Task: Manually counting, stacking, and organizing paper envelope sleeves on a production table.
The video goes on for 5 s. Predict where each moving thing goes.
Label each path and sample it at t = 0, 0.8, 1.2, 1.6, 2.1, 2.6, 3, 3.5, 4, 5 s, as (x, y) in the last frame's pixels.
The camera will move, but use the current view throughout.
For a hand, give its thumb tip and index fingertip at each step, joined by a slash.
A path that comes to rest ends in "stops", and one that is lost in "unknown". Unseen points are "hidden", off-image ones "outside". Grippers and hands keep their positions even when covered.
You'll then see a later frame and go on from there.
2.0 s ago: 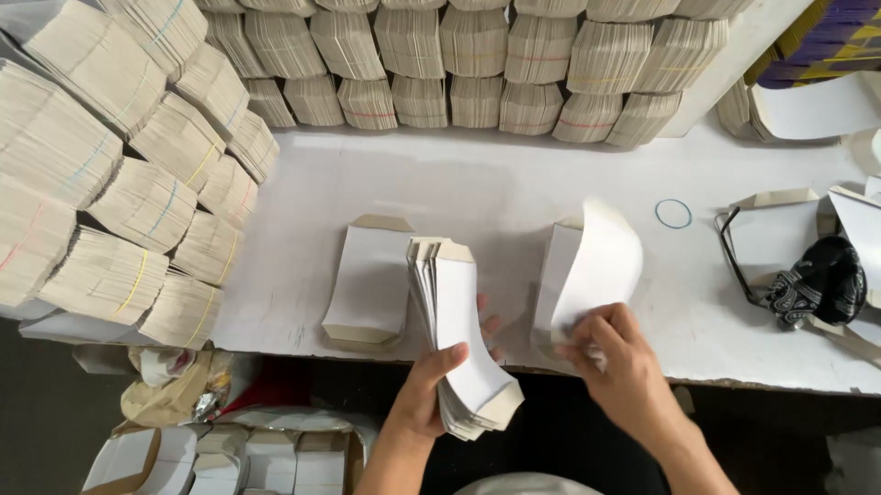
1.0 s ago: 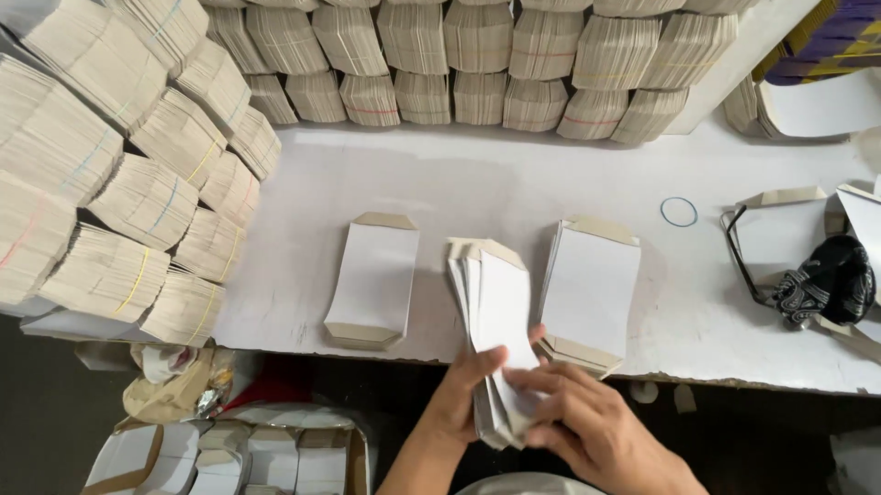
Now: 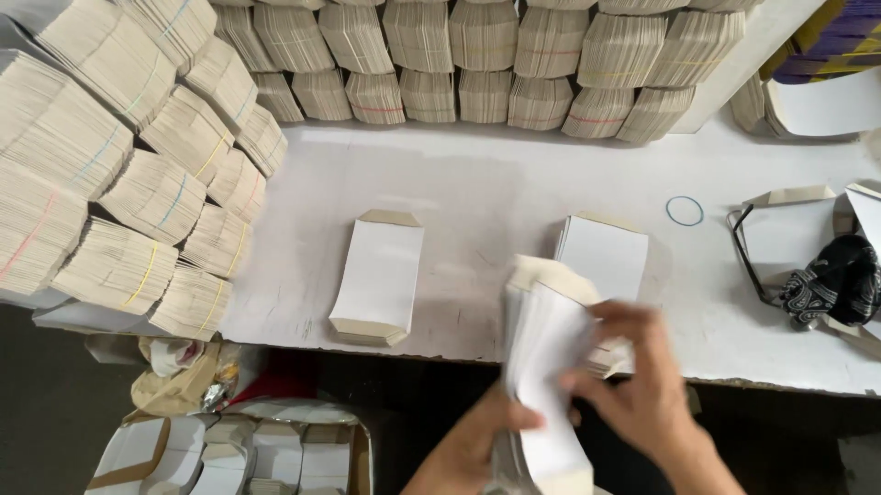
stack of white paper sleeves: (544, 378) (517, 356) (472, 355) (481, 343) (508, 354) (496, 345) (497, 349) (490, 354) (493, 365) (543, 393)
single white paper sleeve: hidden hidden hidden hidden (608, 271) (595, 270) (597, 274) (613, 228) (664, 201) (560, 396)
left hand: (530, 418)/(565, 364) (515, 396)/(545, 345) (479, 401)/(495, 326) (489, 375)/(489, 302) (515, 386)/(518, 319) (507, 375)/(506, 310) (501, 383)/(507, 319) (490, 388)/(505, 318) (488, 404)/(511, 327) (513, 403)/(572, 394)
right hand: (566, 375)/(606, 336) (535, 399)/(563, 371) (582, 342)/(592, 318) (558, 360)/(581, 326) (588, 325)/(595, 304) (590, 319)/(589, 307) (595, 235)/(605, 195) (664, 178)/(661, 159) (720, 147)/(748, 129) (547, 291)/(543, 280)

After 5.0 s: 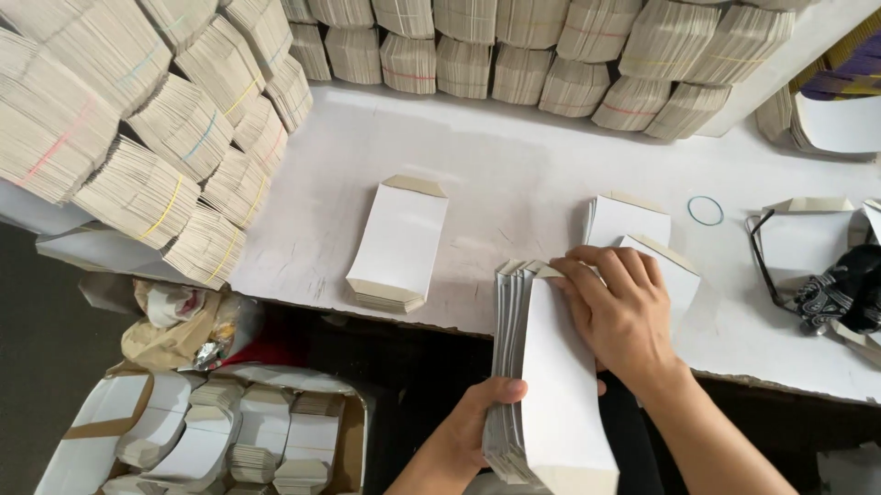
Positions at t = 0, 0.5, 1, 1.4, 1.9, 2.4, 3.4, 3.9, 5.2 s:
stack of white paper sleeves: (551, 378) (479, 340) (584, 400) (614, 394) (610, 345) (613, 157) (616, 155) (574, 161) (385, 221)
single white paper sleeve: (567, 382) (490, 337) hidden hidden hidden hidden hidden hidden hidden
left hand: (521, 385)/(575, 383) (467, 347)/(502, 304) (483, 436)/(520, 425) (564, 430)/(549, 381) (569, 318)/(550, 294) (597, 161)/(564, 124) (564, 157)/(551, 128) (533, 240)/(490, 187) (353, 306)/(327, 263)
right hand: (564, 277)/(562, 266) (531, 466)/(533, 434) (594, 384)/(618, 313) (667, 371)/(682, 323) (679, 309)/(641, 276) (639, 171)/(673, 144) (649, 180)/(680, 144) (622, 147)/(626, 133) (495, 251)/(499, 208)

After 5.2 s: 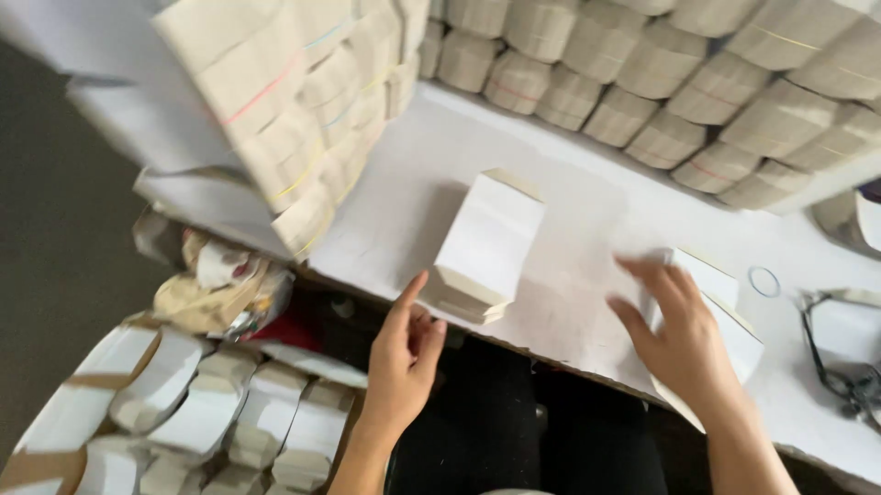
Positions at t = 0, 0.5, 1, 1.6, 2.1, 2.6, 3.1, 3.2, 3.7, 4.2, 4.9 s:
stack of white paper sleeves: hidden hidden (645, 445) (589, 381) (650, 453) (626, 386) (626, 423) (614, 408) (664, 451) (616, 381) (613, 394)
left hand: (444, 327)/(423, 276) (617, 381)/(617, 359) (699, 459)/(683, 404) (601, 363)/(597, 347) (677, 471)/(659, 414) (634, 384)/(631, 359) (645, 450)/(625, 391) (637, 426)/(615, 373) outside/(665, 421) (634, 383)/(626, 360) (641, 408)/(616, 364)
right hand: (610, 300)/(621, 257) (649, 425)/(672, 387) (651, 437)/(678, 411) (663, 423)/(688, 423) (735, 389)/(777, 354) (639, 482)/(665, 479) (687, 390)/(708, 363) (681, 399)/(698, 386) (710, 376)/(754, 353) (633, 492)/(653, 473) (668, 426)/(696, 427)

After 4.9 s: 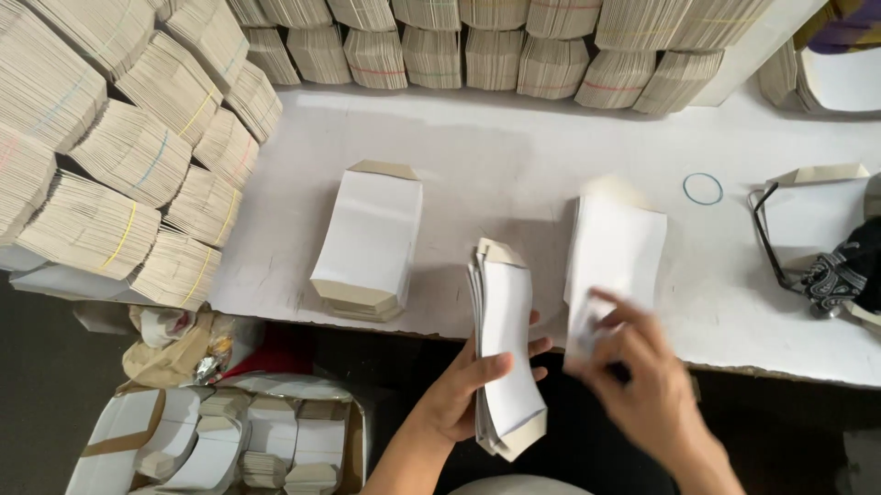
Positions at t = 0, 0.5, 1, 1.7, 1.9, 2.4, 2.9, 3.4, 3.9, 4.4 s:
stack of white paper sleeves: (505, 346) (566, 393) (559, 389) (539, 318) (520, 311) (507, 305) (501, 310) (453, 304) (382, 219) (387, 218)
left hand: (507, 359)/(526, 314) (560, 456)/(576, 364) (547, 434)/(594, 389) (535, 370)/(522, 332) (513, 375)/(492, 310) (473, 334)/(445, 310) (481, 334)/(465, 328) (393, 348)/(436, 303) (396, 324)/(374, 275) (431, 352)/(416, 311)
right hand: (570, 366)/(601, 361) (646, 306)/(665, 271) (586, 327)/(586, 312) (573, 335)/(597, 304) (554, 346)/(545, 303) (577, 308)/(592, 244) (559, 306)/(562, 248) (489, 262)/(491, 199) (396, 169)/(382, 124) (437, 184)/(439, 137)

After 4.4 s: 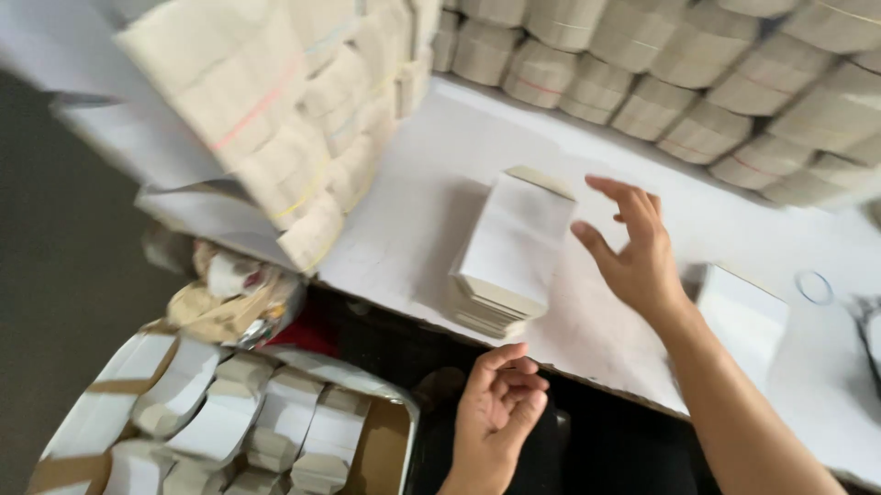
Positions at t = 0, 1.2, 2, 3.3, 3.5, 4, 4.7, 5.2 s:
stack of white paper sleeves: hidden (726, 445) (639, 401) (684, 449) (687, 466) (659, 420) (649, 404) (643, 430)
left hand: (542, 399)/(527, 350) (714, 418)/(729, 407) (653, 395)/(632, 356) (730, 485)/(711, 423) outside/(686, 422) (698, 436)/(671, 384) (686, 409)/(649, 357) (682, 472)/(645, 385)
right hand: (576, 226)/(594, 182) (717, 437)/(794, 374) (720, 421)/(734, 384) (676, 488)/(712, 468) (745, 415)/(777, 390) outside outside (718, 424)/(742, 379)

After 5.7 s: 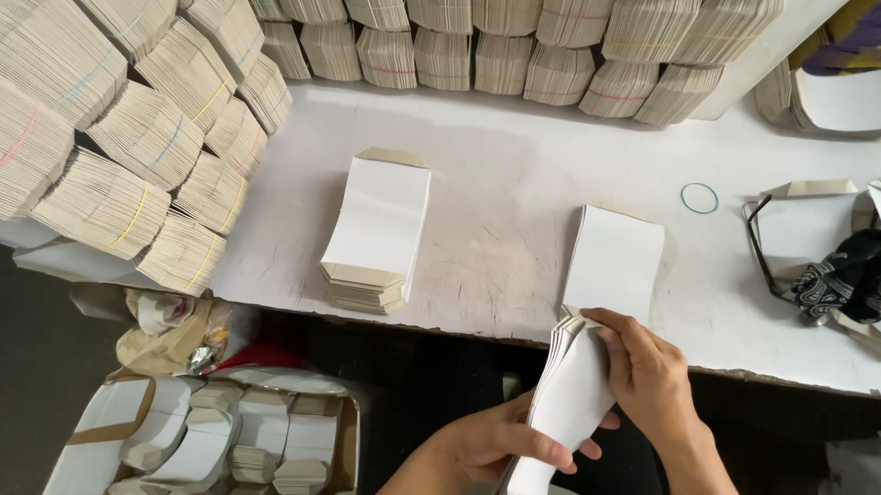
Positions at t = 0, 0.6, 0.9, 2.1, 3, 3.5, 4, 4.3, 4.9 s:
stack of white paper sleeves: (562, 406) (513, 338) (603, 405) (511, 346) (525, 361) (558, 382) (512, 399) (501, 392) (532, 313)
left hand: (564, 455)/(595, 401) (505, 328)/(536, 293) (584, 489)/(608, 368) (515, 332)/(519, 289) (505, 360)/(551, 353) (551, 427)/(584, 358) (506, 445)/(545, 353) (494, 431)/(540, 354) (503, 338)/(502, 289)
right hand: (599, 330)/(594, 316) (545, 427)/(583, 421) (658, 301)/(678, 285) (548, 416)/(570, 411) (551, 426)/(575, 416) (572, 362)/(608, 335) (532, 382)/(542, 341) (521, 361)/(539, 315) (551, 349)/(579, 313)

